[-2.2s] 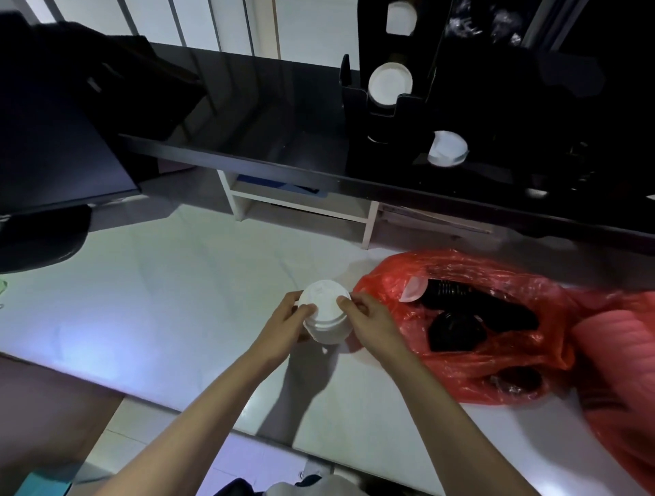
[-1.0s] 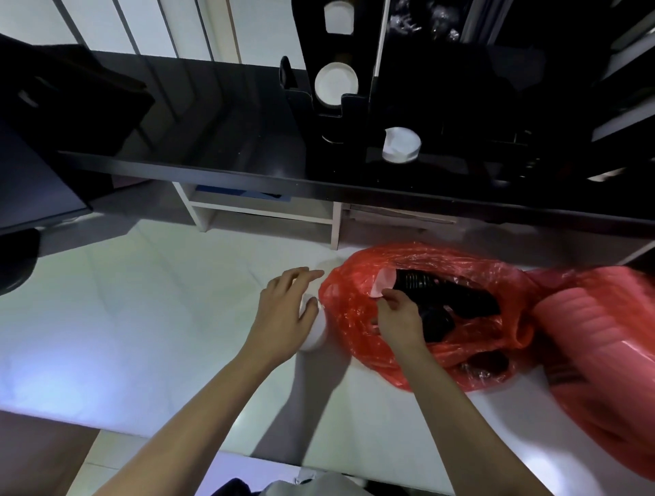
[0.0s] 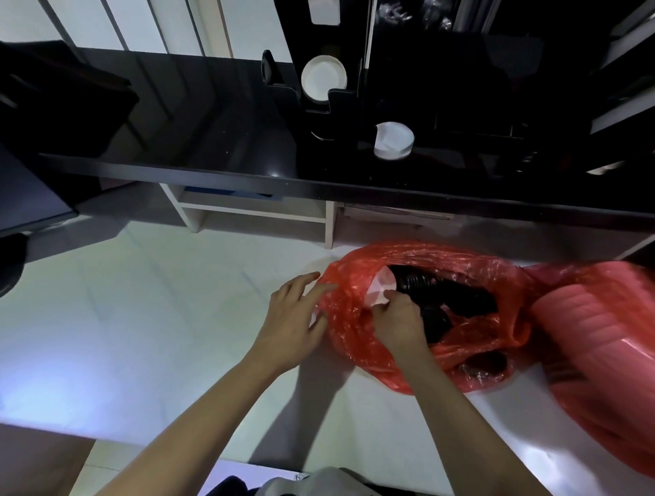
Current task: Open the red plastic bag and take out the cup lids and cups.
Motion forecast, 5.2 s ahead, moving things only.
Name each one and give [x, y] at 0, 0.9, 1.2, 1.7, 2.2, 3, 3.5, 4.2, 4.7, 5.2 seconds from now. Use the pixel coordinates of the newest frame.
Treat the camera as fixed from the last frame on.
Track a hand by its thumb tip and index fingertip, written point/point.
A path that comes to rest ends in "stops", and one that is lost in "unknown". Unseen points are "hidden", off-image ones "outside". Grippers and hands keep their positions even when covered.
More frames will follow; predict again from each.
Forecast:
short stack of white lids: [380, 286] [380, 301] [378, 303] [385, 304] [388, 288] [309, 280] [281, 295] [295, 310] [292, 291] [291, 288]
left hand: [320, 314]/[333, 287] [333, 324]/[352, 294] [345, 335]/[354, 304] [345, 333]/[353, 298] [349, 308]/[350, 272] [291, 291]/[285, 256] [261, 304]/[255, 278] [284, 316]/[273, 291] [279, 294]/[273, 275] [274, 289]/[270, 267]
right hand: [383, 307]/[385, 299] [382, 340]/[375, 307] [379, 339]/[375, 303] [379, 327]/[388, 290] [405, 290]/[413, 265] [341, 273]/[337, 261] [305, 291]/[302, 271] [318, 308]/[314, 294] [308, 297]/[310, 281] [329, 298]/[323, 287]

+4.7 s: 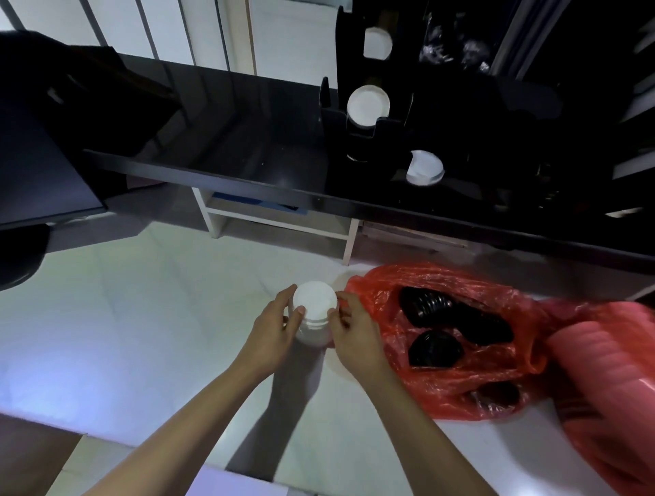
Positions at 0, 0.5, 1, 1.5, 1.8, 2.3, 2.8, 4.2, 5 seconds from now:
red plastic bag of lids: [448, 341] [448, 341] [448, 341] [448, 342] [445, 339] [450, 320] [450, 312] stops
short stack of black lids: [435, 349] [435, 349] [435, 349] [454, 364] [455, 361] [450, 335] [440, 324] [412, 324] [346, 364]
left hand: [303, 305]/[296, 286] [300, 299]/[297, 277] [401, 351]/[415, 327] [430, 419]/[425, 409] [422, 409]/[422, 394] [407, 365]/[412, 363] [419, 324]/[418, 337] [397, 334]/[399, 326] [335, 369]/[331, 377]
right hand: [331, 310]/[332, 294] [353, 313]/[348, 302] [438, 344]/[437, 331] [466, 371]/[470, 354] [461, 357]/[466, 341] [455, 337]/[467, 314] [456, 331]/[426, 342] [416, 332]/[432, 306] [355, 371]/[362, 347]

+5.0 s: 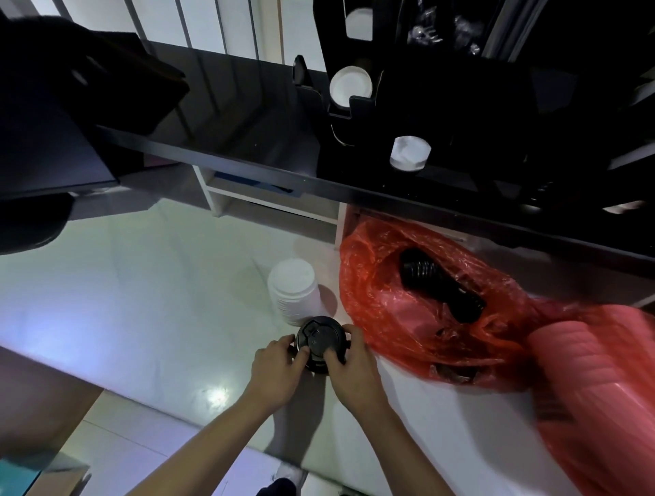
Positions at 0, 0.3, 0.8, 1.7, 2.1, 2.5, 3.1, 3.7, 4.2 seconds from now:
short stack of black lids: [320, 343] [322, 341] [347, 342] [342, 346] stops
tall stack of black lids: [422, 272] [422, 272] [422, 272] [422, 272] [422, 272] [435, 264] [431, 264] stops
left hand: [306, 345]/[303, 353] [305, 340]/[298, 330] [337, 327]/[338, 324] [368, 313]/[375, 313] [401, 292]/[406, 281] [414, 279]/[414, 254] [415, 277]/[416, 250] [416, 275]/[417, 252] [405, 278]/[417, 262]
right hand: [324, 349]/[336, 328] [340, 340]/[347, 317] [375, 332]/[377, 310] [403, 310]/[401, 293] [441, 298]/[446, 281] [453, 281]/[462, 263] [439, 278]/[454, 274] [427, 272]/[455, 262] [420, 279]/[450, 259]

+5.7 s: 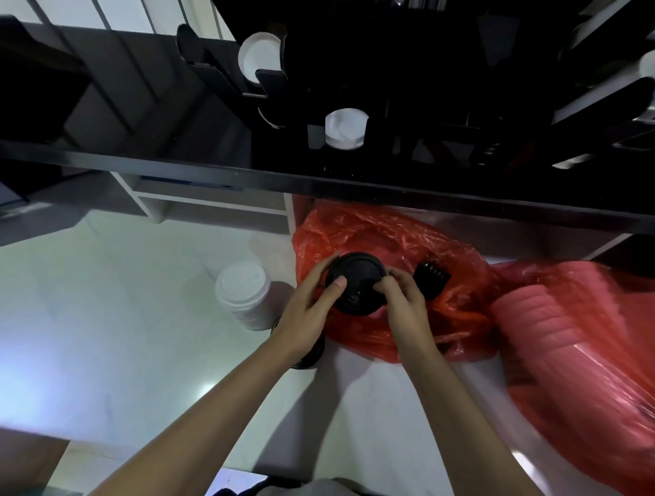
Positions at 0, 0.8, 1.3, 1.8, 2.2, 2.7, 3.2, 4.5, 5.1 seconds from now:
tall stack of black lids: [356, 283] [302, 303] [252, 334] [214, 364] [221, 366] [218, 365] [221, 360] stops
small stack of black lids: [429, 342] [429, 342] [429, 342] [429, 342] [429, 342] [429, 342] [429, 342] [429, 342] [432, 329]
left hand: [344, 277]/[340, 253] [292, 310]/[283, 285] [233, 345]/[232, 315] [194, 370]/[199, 344] [202, 372]/[198, 351] [199, 361]/[189, 336] [233, 337]/[236, 309] [396, 348]/[396, 334] [410, 326]/[402, 335]
right hand: [378, 284]/[377, 272] [317, 289]/[312, 290] [267, 314]/[269, 319] [222, 360]/[227, 349] [236, 367]/[239, 357] [240, 351]/[245, 334] [286, 330]/[282, 312] [433, 360]/[435, 356] [442, 366]/[443, 359]

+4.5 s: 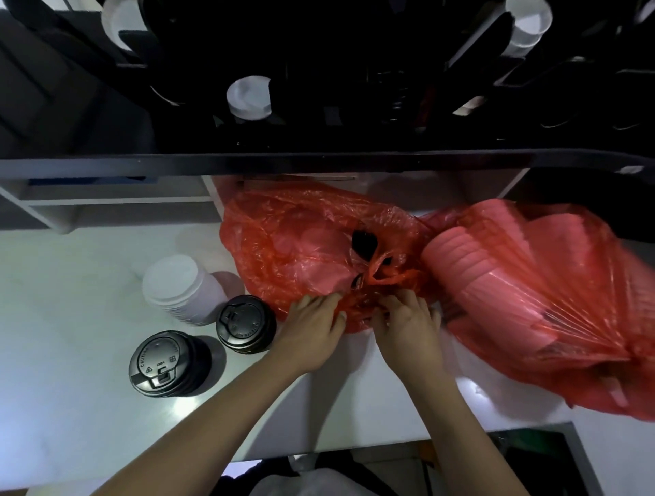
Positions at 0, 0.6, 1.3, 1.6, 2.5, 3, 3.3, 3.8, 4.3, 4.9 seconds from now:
small stack of black lids: [357, 282] [356, 284] [351, 271] [330, 264] [300, 271] [260, 284] [233, 295] [231, 320] [234, 322] [251, 324]
left hand: [342, 310]/[343, 298] [355, 288]/[350, 299] [351, 280]/[339, 262] [320, 264]/[307, 248] [297, 284]/[289, 256] [260, 310]/[259, 265] [233, 316]/[230, 281] [239, 346]/[237, 315] [234, 351]/[235, 322] [256, 309]/[255, 304]
right hand: [379, 315]/[381, 310] [388, 318]/[389, 312] [375, 321]/[383, 305] [377, 320]/[383, 307] [320, 267]/[338, 243] [274, 276]/[289, 256] [250, 294]/[257, 266] [253, 334]/[256, 298] [260, 334]/[256, 304] [294, 286]/[287, 263]

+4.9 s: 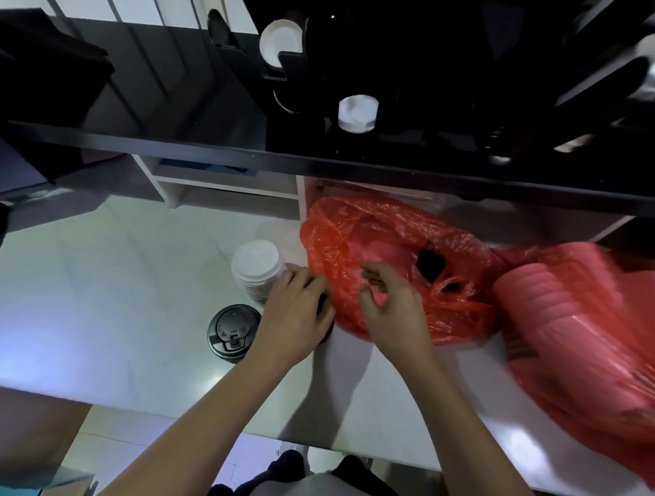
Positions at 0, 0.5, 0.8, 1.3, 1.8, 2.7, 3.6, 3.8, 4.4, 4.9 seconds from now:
red plastic bag of lids: [401, 269] [393, 266] [391, 270] [392, 271] [388, 271] [385, 271] [387, 268] [388, 266] [406, 268] [406, 268]
small stack of black lids: [325, 312] [306, 302] stops
ribbed stack of black lids: [430, 264] [430, 264] [430, 264] [430, 264] [439, 263] [428, 265] [419, 266] [416, 263] [405, 263] [386, 274]
left hand: [327, 301]/[325, 296] [397, 335]/[399, 316] [395, 346]/[395, 330] [396, 305]/[393, 297] [427, 268]/[422, 255] [441, 275]/[412, 250] [417, 277]/[398, 235] [414, 276]/[397, 228] [402, 284]/[397, 236] [379, 309]/[378, 242]
right hand: [365, 287]/[362, 265] [430, 292]/[427, 284] [454, 288]/[460, 265] [447, 281]/[460, 254] [448, 290]/[467, 260] [461, 283]/[461, 266] [454, 282]/[460, 254] [452, 280]/[459, 253] [440, 237]/[429, 274] [396, 241]/[395, 258]

